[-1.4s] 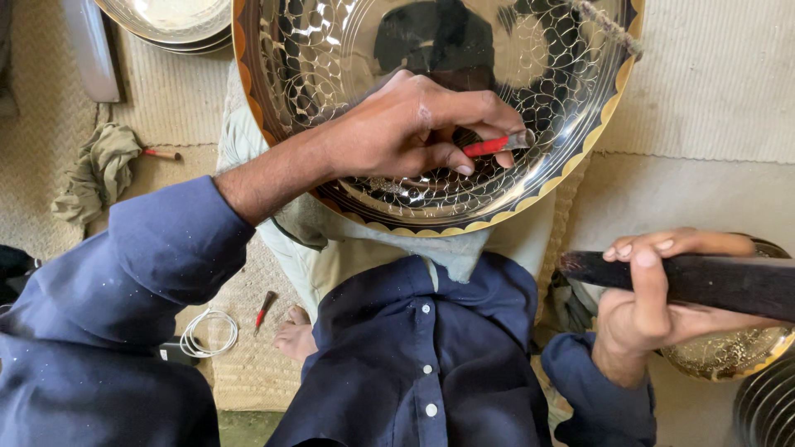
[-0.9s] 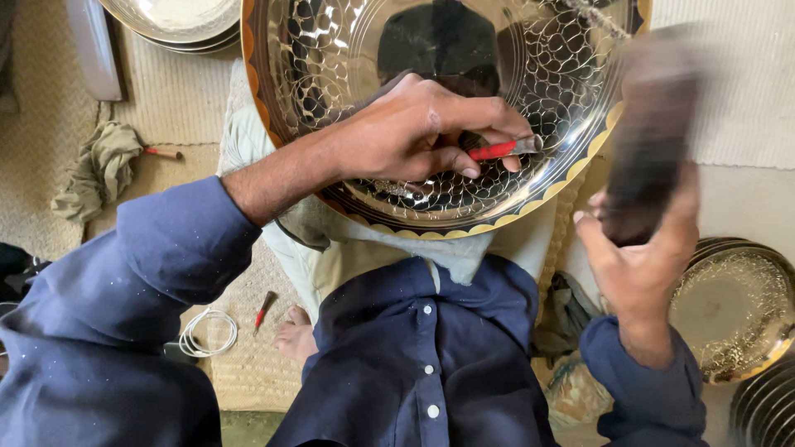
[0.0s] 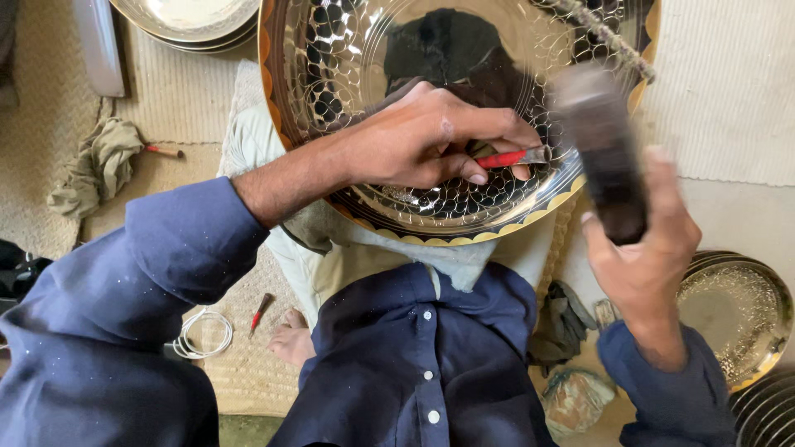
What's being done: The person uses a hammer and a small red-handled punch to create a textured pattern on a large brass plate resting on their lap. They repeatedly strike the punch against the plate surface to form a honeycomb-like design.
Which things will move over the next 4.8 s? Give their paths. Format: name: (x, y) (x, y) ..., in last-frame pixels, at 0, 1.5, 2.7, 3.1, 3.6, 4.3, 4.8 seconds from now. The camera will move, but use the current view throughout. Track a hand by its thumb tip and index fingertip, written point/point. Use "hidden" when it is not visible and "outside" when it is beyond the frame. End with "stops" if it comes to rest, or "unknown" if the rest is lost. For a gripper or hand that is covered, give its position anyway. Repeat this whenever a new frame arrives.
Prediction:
dark wooden mallet: (602, 155) (725, 136) (672, 217) (676, 253) (568, 238) (700, 250) (689, 204)
red-handled metal punch: (509, 158) (517, 160) (491, 172) (495, 204) (494, 213) (499, 208) (501, 206)
left hand: (481, 172)/(528, 137) (489, 179)/(537, 147) (479, 206)/(518, 150) (474, 223)/(525, 188) (476, 227)/(535, 202) (477, 226)/(530, 196) (475, 222)/(529, 197)
right hand: (596, 216)/(656, 163) (621, 216)/(718, 164) (557, 243)/(622, 216) (565, 276)/(626, 262) (583, 282)/(636, 260) (589, 274)/(699, 251) (577, 255)/(652, 214)

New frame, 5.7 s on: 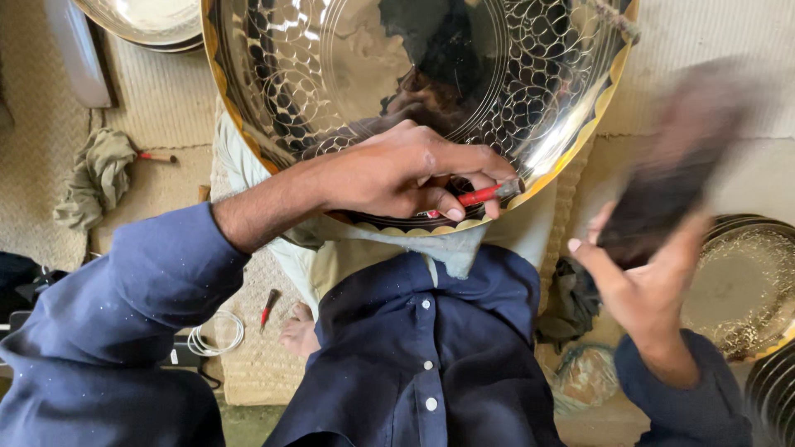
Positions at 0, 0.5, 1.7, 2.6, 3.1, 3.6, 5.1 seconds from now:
dark wooden mallet: (673, 171) (692, 172) (585, 171) (557, 179) (570, 181) (569, 185) (640, 147)
red-handled metal punch: (482, 195) (482, 194) (485, 186) (485, 188) (487, 188) (483, 179) (490, 178)
left hand: (457, 203)/(522, 174) (455, 205)/(521, 176) (470, 213)/(516, 166) (471, 211)/(518, 169) (470, 211)/(521, 169) (474, 201)/(513, 160) (475, 209)/(519, 151)
right hand: (583, 234)/(646, 191) (589, 233)/(696, 164) (571, 244)/(636, 187) (596, 232)/(612, 179) (589, 241)/(625, 183) (571, 250)/(620, 198) (571, 219)/(616, 178)

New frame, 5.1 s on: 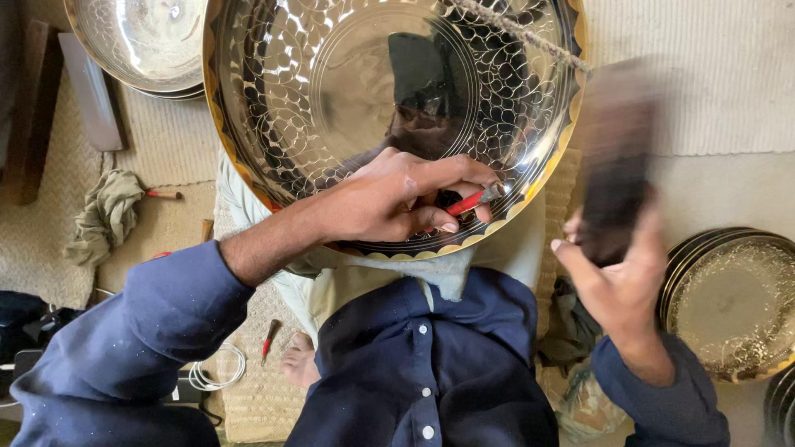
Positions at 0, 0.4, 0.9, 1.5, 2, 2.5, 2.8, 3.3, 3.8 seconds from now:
dark wooden mallet: (619, 164) (531, 191) (533, 190) (628, 163) (652, 166) (688, 220) (662, 146) (669, 135) (639, 196)
red-handled metal punch: (471, 201) (465, 205) (465, 204) (469, 200) (467, 204) (470, 195) (476, 191) (476, 192) (473, 185)
left hand: (460, 231)/(496, 176) (457, 230)/(496, 177) (462, 228)/(501, 176) (457, 224)/(498, 176) (460, 229)/(496, 181) (461, 227)/(492, 168) (462, 222)/(495, 165) (463, 220)/(490, 166) (462, 214)/(489, 154)
right hand: (559, 235)/(597, 195) (578, 240)/(580, 193) (578, 237)/(582, 186) (569, 238)/(620, 177) (574, 237)/(629, 177) (591, 230)/(711, 199) (569, 228)/(676, 150) (566, 221)/(605, 188) (541, 228)/(621, 202)

